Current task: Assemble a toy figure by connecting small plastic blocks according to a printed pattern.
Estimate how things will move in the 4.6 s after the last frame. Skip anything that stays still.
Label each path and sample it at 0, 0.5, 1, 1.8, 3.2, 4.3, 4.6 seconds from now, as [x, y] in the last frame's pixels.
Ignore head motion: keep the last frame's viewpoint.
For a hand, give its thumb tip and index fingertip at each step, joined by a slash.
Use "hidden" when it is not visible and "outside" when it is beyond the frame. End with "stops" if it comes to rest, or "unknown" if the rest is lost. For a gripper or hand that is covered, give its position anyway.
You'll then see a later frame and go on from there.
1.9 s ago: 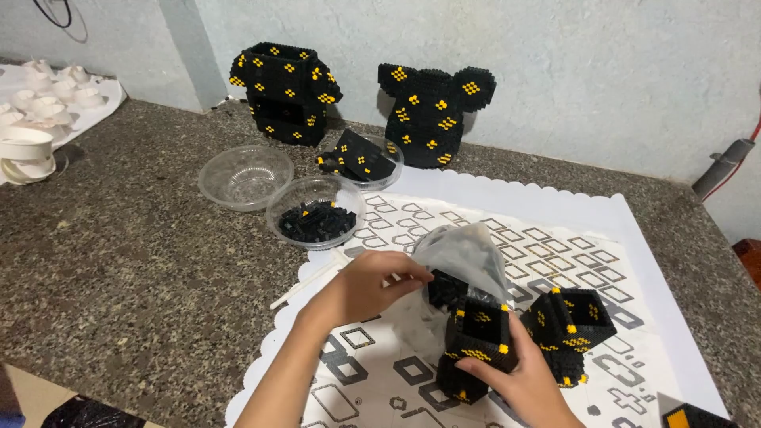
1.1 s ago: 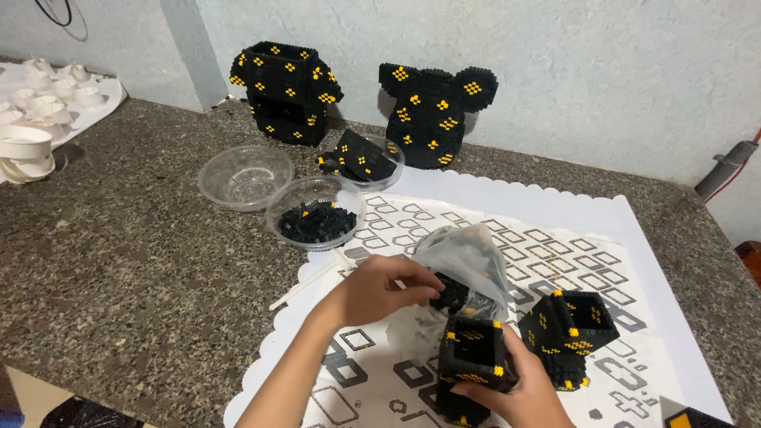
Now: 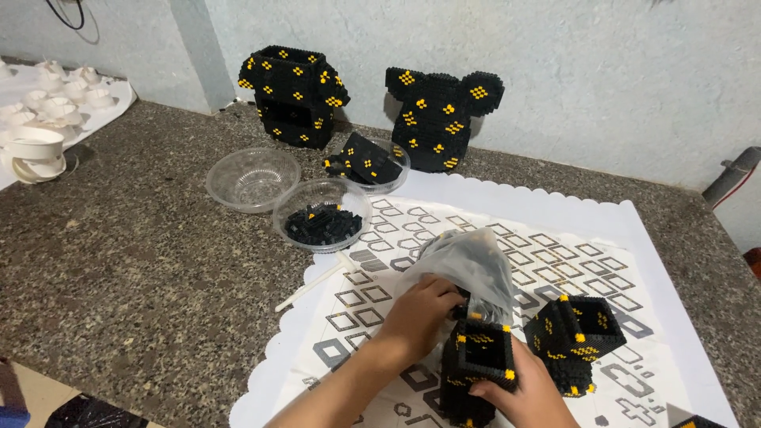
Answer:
black and yellow block leg piece: [476, 370] [477, 370] [477, 371] [478, 372] [485, 362] [490, 358] [491, 358]
left hand: [447, 319]/[461, 302] [441, 315]/[463, 302] [441, 314]/[467, 309] [437, 310]/[472, 291] [484, 307]/[487, 295] [498, 322]/[507, 322] [496, 322]/[508, 321]
right hand: [470, 383]/[481, 327] [471, 384]/[479, 331] [469, 382]/[480, 331] [471, 381]/[478, 333] [474, 382]/[491, 319] [468, 378]/[497, 316] [469, 380]/[497, 316]

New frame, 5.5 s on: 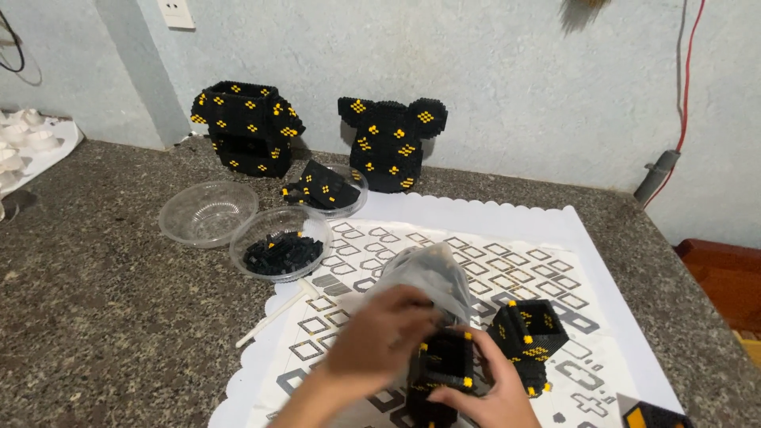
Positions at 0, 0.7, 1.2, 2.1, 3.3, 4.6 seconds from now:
small white plastic hammer: [275, 314] [260, 314] [429, 353] [423, 328] [435, 337] [265, 322]
left hand: [427, 326]/[437, 321] [283, 329]/[290, 307] [390, 359]/[442, 340] [401, 330]/[427, 315] [421, 338]/[442, 316] [266, 334]/[291, 334]
right hand: [428, 392]/[448, 333] [434, 386]/[451, 316] [434, 393]/[453, 305] [435, 390]/[452, 307] [437, 391]/[451, 315] [436, 393]/[441, 333]

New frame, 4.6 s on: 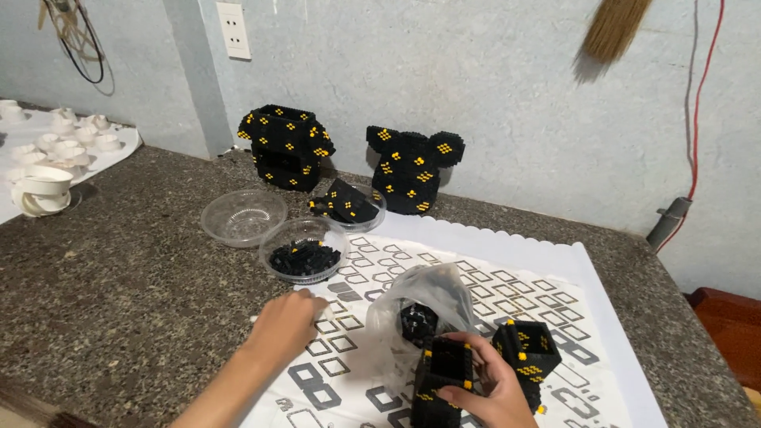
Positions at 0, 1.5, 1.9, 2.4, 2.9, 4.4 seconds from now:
black and yellow block leg piece: [442, 380] [452, 381] [453, 384] [453, 390] [451, 397] [452, 397]
clear plastic bag of black blocks: [420, 314] [432, 299] [434, 303] [433, 310] stops
left hand: [291, 324]/[313, 326] [423, 310]/[451, 302] [410, 326]/[417, 321] [405, 329]/[413, 322] [405, 340]/[425, 311] [406, 329]/[421, 305]
right hand: [439, 389]/[447, 337] [443, 400]/[469, 336] [439, 398]/[454, 342] [447, 411]/[463, 354] [453, 423]/[460, 350] [452, 399]/[446, 353]

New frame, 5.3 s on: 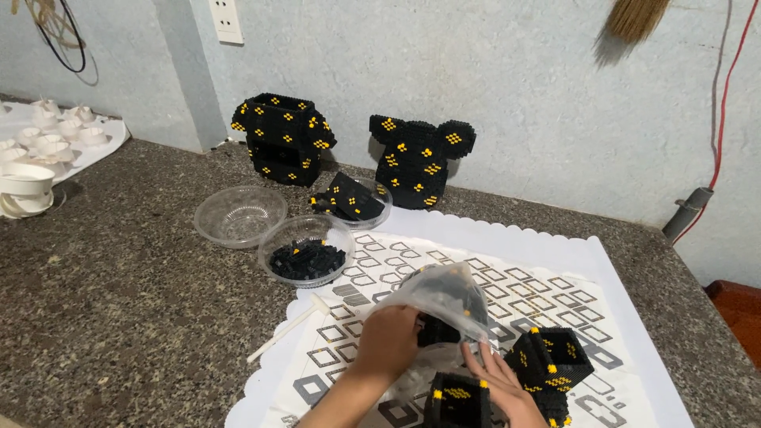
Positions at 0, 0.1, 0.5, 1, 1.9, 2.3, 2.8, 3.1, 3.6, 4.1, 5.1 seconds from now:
black and yellow block leg piece: [458, 402] [462, 398] [474, 383] [478, 384] [481, 387] [482, 388] [484, 391] [482, 390] [483, 385] stops
clear plastic bag of black blocks: [438, 316] [438, 317] [443, 308] [444, 300] stops
left hand: [409, 321]/[415, 326] [410, 325]/[420, 322] [441, 320]/[438, 325] [470, 335]/[481, 333] [471, 349]/[472, 343] [470, 355]/[468, 352] [468, 358]/[467, 358] [466, 355]/[466, 358] [464, 347]/[478, 353] [484, 349]/[484, 347] [475, 343]/[479, 346]
right hand: [453, 427]/[462, 344] [463, 414]/[458, 350] [456, 405]/[481, 348] [461, 406]/[481, 345] [462, 408]/[480, 341] [462, 415]/[480, 346] [461, 421]/[480, 349] [458, 416]/[478, 348] [469, 416]/[482, 348] [475, 415]/[483, 346] [478, 413]/[489, 345]

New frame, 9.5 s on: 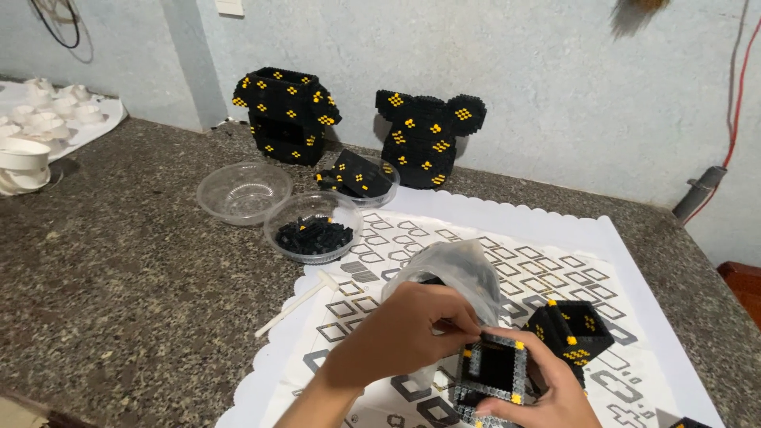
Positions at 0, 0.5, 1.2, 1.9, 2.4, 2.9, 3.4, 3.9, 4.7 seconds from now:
small white plastic hammer: [294, 306] [294, 306] [294, 306] [294, 306] [294, 306] [307, 305] [335, 272] [493, 350] [488, 318]
left hand: [472, 338]/[473, 335] [473, 336]/[476, 335] [472, 334]/[476, 335] [474, 333]/[473, 338] [473, 325]/[478, 332] [308, 315]/[314, 324] [329, 296]/[324, 298] [438, 369]/[444, 380] [413, 356]/[455, 296]
right hand: [473, 398]/[483, 329] [476, 401]/[488, 332] [474, 397]/[487, 329] [474, 406]/[484, 331] [472, 392]/[484, 332] [480, 387]/[490, 312] stops

